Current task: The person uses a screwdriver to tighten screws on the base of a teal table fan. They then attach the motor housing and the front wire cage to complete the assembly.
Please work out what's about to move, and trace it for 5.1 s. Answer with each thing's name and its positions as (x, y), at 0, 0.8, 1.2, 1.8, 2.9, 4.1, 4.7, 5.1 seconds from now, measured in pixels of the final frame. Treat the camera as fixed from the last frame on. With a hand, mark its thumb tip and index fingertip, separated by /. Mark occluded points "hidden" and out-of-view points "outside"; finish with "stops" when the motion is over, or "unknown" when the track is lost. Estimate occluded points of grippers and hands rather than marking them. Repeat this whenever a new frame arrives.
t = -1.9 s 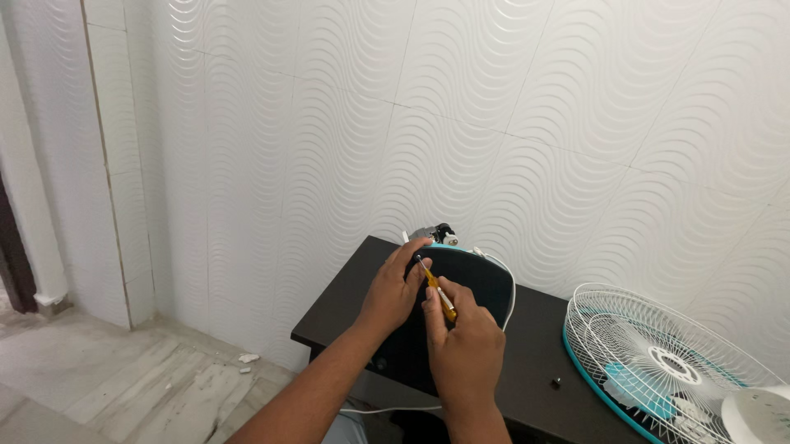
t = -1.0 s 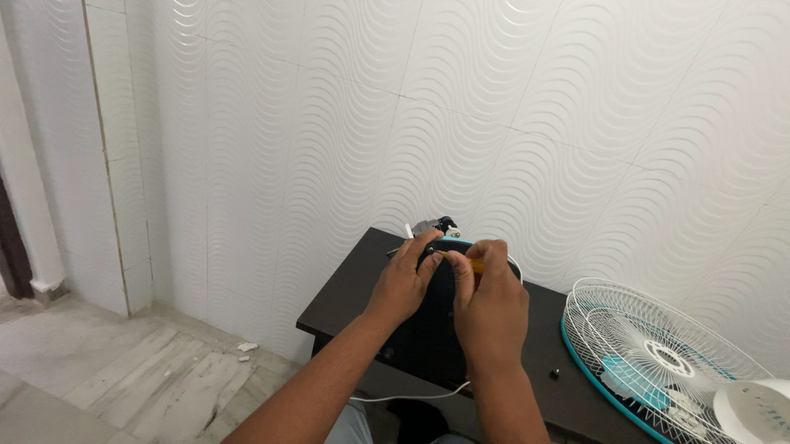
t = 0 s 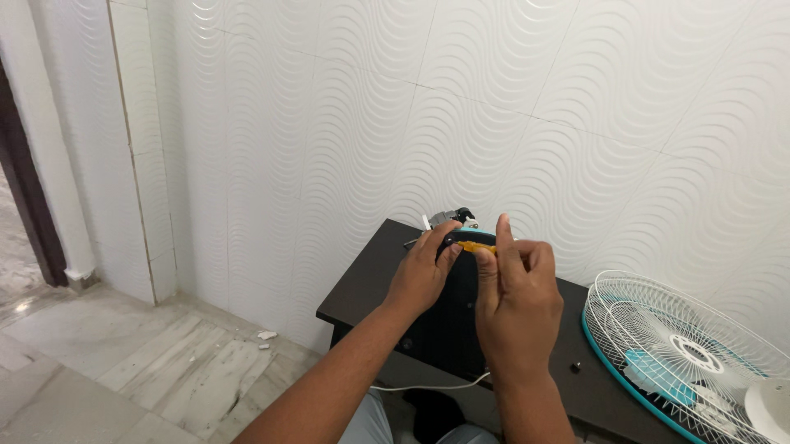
yellow-handled screwdriver: (478, 248) (463, 259) (465, 259) (471, 259) stops
right hand: (480, 250)/(499, 217) (461, 272)/(472, 253) (463, 276)/(474, 260) (478, 274)/(484, 264) (480, 273)/(492, 275) (474, 275)/(479, 254) (481, 261)/(493, 268) (471, 271)/(487, 256)

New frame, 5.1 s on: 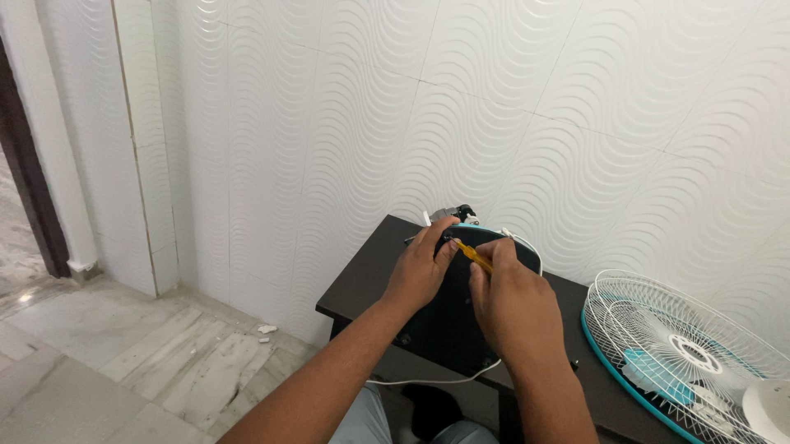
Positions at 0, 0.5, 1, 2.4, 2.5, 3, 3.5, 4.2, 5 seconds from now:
yellow-handled screwdriver: (474, 257) (481, 254) (527, 272) (590, 343) (593, 344) (585, 352) stops
black and teal fan base with cord: (460, 301) (462, 301) (466, 300) (477, 308) (478, 307) (477, 306) (477, 305) (469, 284) (466, 282)
left hand: (458, 242)/(454, 220) (458, 242)/(453, 220) (443, 235)/(446, 218) (444, 238)/(451, 222) (444, 237)/(450, 221) (444, 237)/(450, 220) (446, 236)/(451, 218) (437, 243)/(422, 223) (411, 283)/(404, 275)
right hand: (472, 269)/(489, 255) (475, 251)/(486, 258) (524, 284)/(533, 262) (584, 354)/(583, 355) (585, 351)/(583, 349) (577, 359)/(573, 352) (570, 358)/(573, 355) (565, 360)/(570, 355) (565, 364)/(569, 356)

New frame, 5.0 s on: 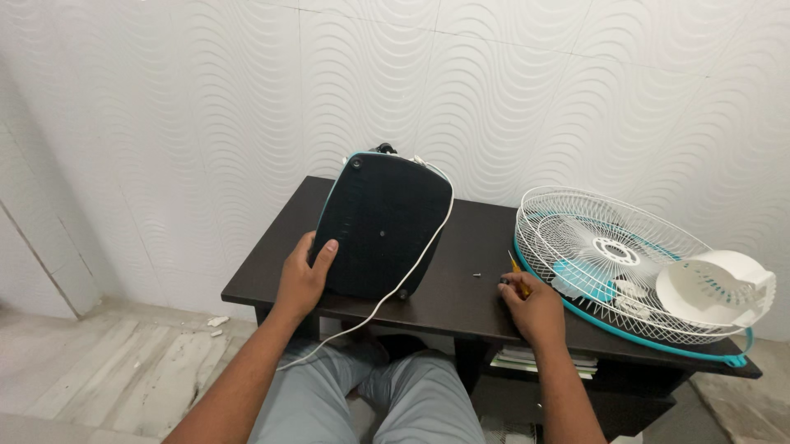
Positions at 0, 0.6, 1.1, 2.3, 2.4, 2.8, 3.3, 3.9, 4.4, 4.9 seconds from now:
yellow-handled screwdriver: (518, 279) (518, 281) (489, 285) (482, 262) (482, 263) (477, 268) (474, 268) (474, 272) stops
small black rubber foot: (502, 282) (500, 290) hidden (465, 283) stops
small silver screw: (476, 275) (476, 275) hidden hidden hidden hidden (468, 287) (466, 288) (466, 289) hidden
left hand: (333, 242)/(330, 236) (296, 252)/(286, 242) (483, 300)/(490, 286) (463, 292)/(464, 283) (462, 291)/(462, 285) (457, 287)/(463, 280) stops
right hand: (502, 288)/(506, 280) (500, 295)/(507, 288) (484, 297)/(478, 294) (472, 277)/(478, 275) (472, 275)/(479, 275) (472, 282)/(470, 279) (468, 287)/(463, 283) (464, 292)/(464, 285) stops

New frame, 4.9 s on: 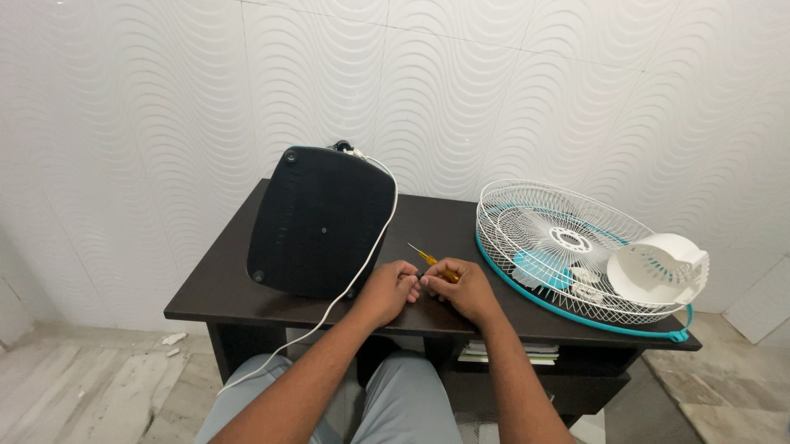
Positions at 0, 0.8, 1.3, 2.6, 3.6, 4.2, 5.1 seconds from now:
yellow-handled screwdriver: (434, 264) (439, 264) (438, 254) (423, 217) (410, 180) (412, 178) (393, 170)
small black rubber foot: (420, 279) (429, 275) (431, 271) (406, 237) (392, 192) (391, 190) (378, 185)
left hand: (413, 276)/(418, 273) (422, 288)/(422, 279) (405, 314)/(381, 269) (354, 184)/(364, 165) (350, 177)/(358, 158) (351, 179)/(359, 161) (376, 192)/(362, 180)
right hand: (424, 280)/(425, 280) (433, 275)/(432, 270) (436, 269)/(429, 266) (409, 242)/(403, 237) (395, 195)/(389, 190) (389, 192)/(389, 184) (378, 189)/(376, 179)

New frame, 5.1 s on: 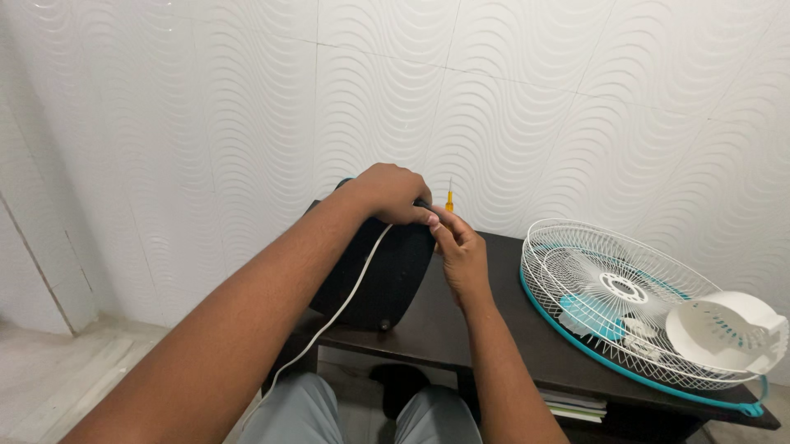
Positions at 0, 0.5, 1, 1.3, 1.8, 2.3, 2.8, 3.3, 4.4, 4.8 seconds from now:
yellow-handled screwdriver: (449, 205) (458, 226) (464, 257) (458, 257) (457, 258) (455, 255) (442, 245) (447, 245) (442, 240) (449, 242)
right hand: (433, 222)/(431, 211) (436, 226)/(446, 211) (456, 258)/(464, 237) (451, 259)/(459, 248) (453, 262)/(460, 244) (450, 264)/(454, 239) (438, 252)/(449, 237) (441, 251)/(458, 246) (437, 256)/(452, 252) (451, 245)/(471, 266)

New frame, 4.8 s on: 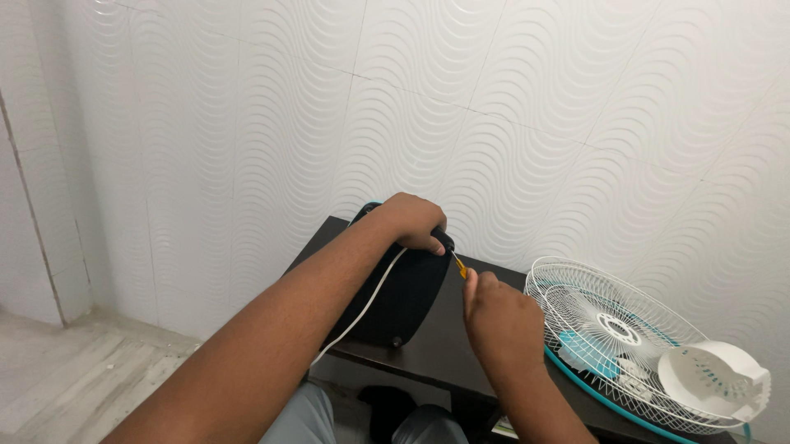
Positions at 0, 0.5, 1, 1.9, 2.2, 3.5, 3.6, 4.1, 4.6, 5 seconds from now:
yellow-handled screwdriver: (464, 271) (458, 259) (465, 258) (469, 261) (457, 256) (459, 250) (456, 249) (470, 253) (464, 251) (474, 260)
right hand: (467, 275)/(484, 296) (456, 265)/(473, 275) (464, 266)/(481, 265) (464, 269)/(478, 255) (457, 276)/(476, 274) (465, 257)/(475, 253) (464, 264)/(474, 257) (463, 258)/(475, 247) (465, 253)/(479, 265) (465, 263)/(476, 252)

